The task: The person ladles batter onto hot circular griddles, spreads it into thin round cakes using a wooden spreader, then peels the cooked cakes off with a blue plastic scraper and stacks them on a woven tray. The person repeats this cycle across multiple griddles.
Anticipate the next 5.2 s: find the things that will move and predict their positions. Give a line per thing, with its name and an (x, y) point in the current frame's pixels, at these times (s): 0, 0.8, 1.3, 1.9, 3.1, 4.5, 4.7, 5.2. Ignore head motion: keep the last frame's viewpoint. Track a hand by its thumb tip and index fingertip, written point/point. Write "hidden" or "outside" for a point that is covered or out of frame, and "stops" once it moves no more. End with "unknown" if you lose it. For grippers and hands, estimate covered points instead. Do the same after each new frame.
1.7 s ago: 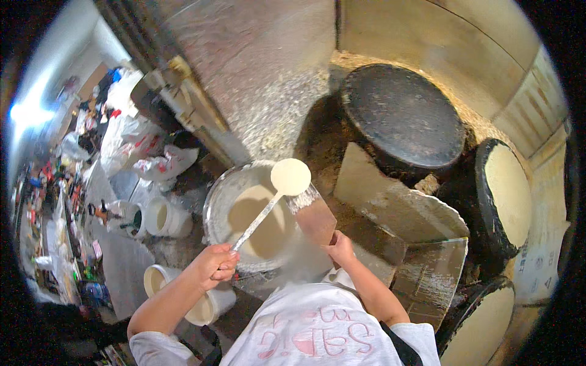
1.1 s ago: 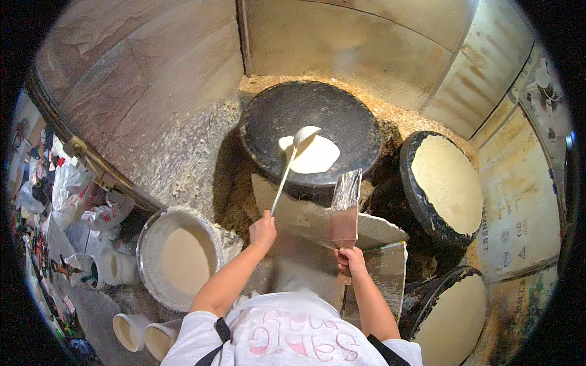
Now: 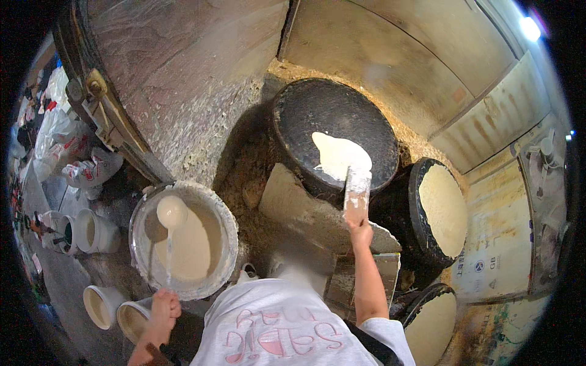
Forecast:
long-handled ladle: (170, 233) (169, 234) (174, 227) (176, 222) (180, 216) stops
wooden spreader: (356, 197) (327, 179) (364, 180) (380, 185) (320, 153) (331, 143) (305, 144) (384, 156)
left hand: (170, 291)/(172, 294) (143, 226)/(143, 223) (147, 215)/(146, 215) (153, 211)/(150, 210) (162, 204)/(158, 203) (162, 203)/(159, 204) (164, 201)/(159, 201) (159, 207)/(155, 208)
right hand: (346, 222)/(359, 219) (334, 209)/(344, 201) (358, 202)/(364, 207) (374, 202)/(382, 207) (337, 191)/(342, 174) (335, 167)/(339, 169) (320, 177)/(327, 157) (378, 169)/(377, 178)

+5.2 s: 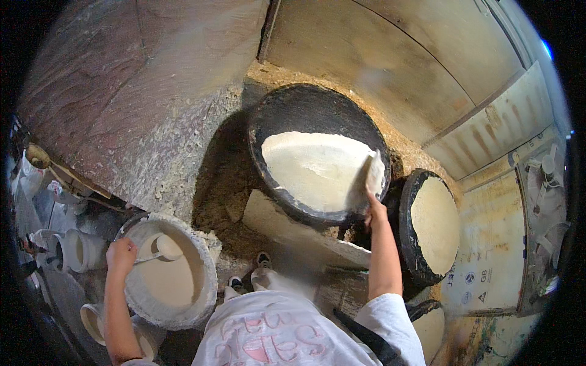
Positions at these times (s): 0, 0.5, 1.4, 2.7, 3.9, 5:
wooden spreader: (375, 178) (295, 159) (290, 154) (379, 166) (338, 131) (286, 132)
right hand: (367, 193)/(366, 200) (311, 198)/(317, 179) (305, 189)/(313, 174) (373, 178)/(377, 183) (342, 152)/(339, 164) (301, 155)/(305, 150)

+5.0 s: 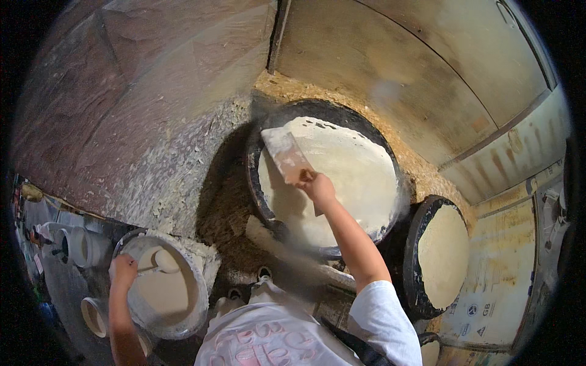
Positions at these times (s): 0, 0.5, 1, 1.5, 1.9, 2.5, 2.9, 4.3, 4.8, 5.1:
wooden spreader: (287, 156) (388, 173) (289, 147) (387, 162) (294, 139) (358, 134) (304, 130) (396, 160) (313, 107) (206, 185)
left hand: (134, 263)/(133, 265) (131, 267)/(131, 270) (133, 258)/(132, 261) (129, 263)/(129, 267) (136, 254)/(135, 258) (133, 256)/(132, 261) (135, 257)/(133, 261) (127, 263)/(126, 267) (126, 274)/(124, 274) (132, 278)/(128, 279)
right hand: (302, 183)/(308, 176) (378, 181)/(381, 183) (303, 178)/(308, 170) (378, 168)/(377, 173) (305, 162)/(310, 159) (360, 147)/(363, 161) (314, 156)/(320, 151) (397, 176)/(403, 181) (333, 129)/(332, 123) (250, 182)/(243, 166)

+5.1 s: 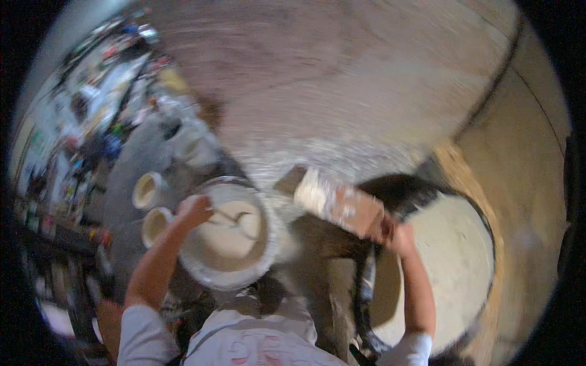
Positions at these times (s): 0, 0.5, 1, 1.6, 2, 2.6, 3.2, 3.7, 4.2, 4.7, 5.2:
long-handled ladle: (234, 221) (231, 229) (230, 253) (220, 259) (218, 258) (205, 242) hidden hidden hidden hidden hidden
wooden spreader: (341, 204) (281, 287) (278, 288) (250, 306) (228, 295) (203, 258) (203, 258) (203, 258) hidden hidden hidden
left hand: (211, 212)/(207, 208) (210, 239)/(206, 241) (209, 283)/(209, 286) (197, 288)/(198, 291) (189, 275)/(186, 279) (184, 220)/(188, 217) (200, 288)/(205, 290) (223, 283)/(227, 279) (255, 298)/(260, 294) (301, 322)/(302, 319) (294, 309)/(295, 307)
right hand: (377, 235)/(383, 217) (291, 310)/(306, 300) (267, 316)/(283, 308) (247, 343)/(254, 329) (218, 323)/(225, 319) (217, 321)/(217, 320) outside outside outside outside outside

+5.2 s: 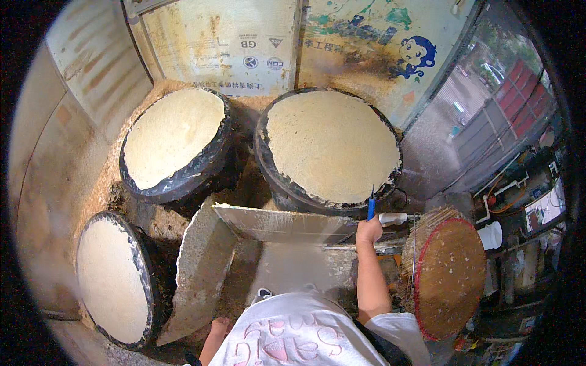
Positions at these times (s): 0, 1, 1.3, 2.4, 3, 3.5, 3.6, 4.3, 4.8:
blue plastic scraper: (372, 205) (230, 298) (213, 322) (223, 332) (237, 328) (271, 294) (303, 282) (407, 289) (400, 297)
thin hooked metal rod: hidden (414, 258) (414, 253) (306, 240) (319, 238) (376, 256) (376, 270) (396, 254) (384, 265)
round red-rimmed woven tray stack: (448, 276) (448, 276) (448, 276) (448, 276) (448, 276) (448, 276) (448, 276) (448, 276) (459, 284)
left hand: (231, 323)/(231, 323) (222, 295)/(221, 294) (210, 313)/(212, 313) (219, 331)/(218, 332) (229, 327)/(230, 326) (252, 294)/(253, 292) (275, 282)/(279, 279) (378, 276)/(375, 270) (370, 286)/(367, 279)
right hand: (364, 221)/(370, 219) (404, 287)/(413, 281) (401, 281)/(409, 279) (337, 260)/(331, 245) (338, 263)/(334, 252) (375, 296)/(374, 292) (366, 300)/(367, 297) (418, 335)/(415, 337) (430, 336)/(425, 334)

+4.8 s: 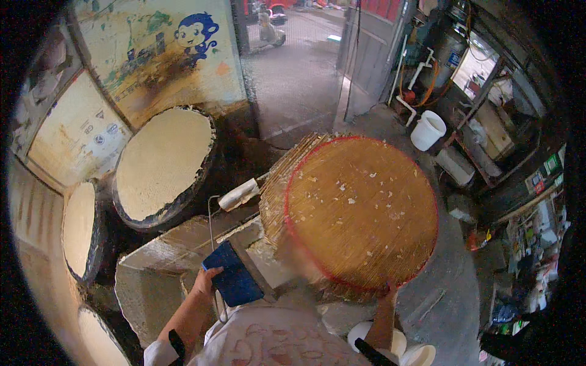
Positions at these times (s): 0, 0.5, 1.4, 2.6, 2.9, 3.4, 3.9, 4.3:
blue plastic scraper: (235, 273) (237, 259) (213, 229) (203, 201) (218, 234) (225, 261) (247, 249) (262, 258)
thin hooked metal rod: (213, 245) (214, 230) (205, 195) (208, 160) (216, 190) (216, 217) (233, 216) (249, 225)
round red-rimmed woven tray stack: (359, 213) (369, 183) (312, 106) (338, 117) (375, 172) (368, 221) (360, 224) (357, 225)
left hand: (221, 270)/(222, 264) (223, 257)/(226, 249) (208, 231)/(211, 227) (197, 186)/(207, 180) (209, 219)/(212, 213) (212, 249)/(215, 240) (232, 242)/(235, 237) (251, 250)/(253, 245)
right hand: (393, 277)/(385, 277) (420, 243)/(428, 231) (333, 58)/(336, 57) (401, 98)/(402, 97) (466, 223)/(463, 217) (411, 286)/(405, 282) (390, 295)/(384, 290) (408, 285)/(405, 283)

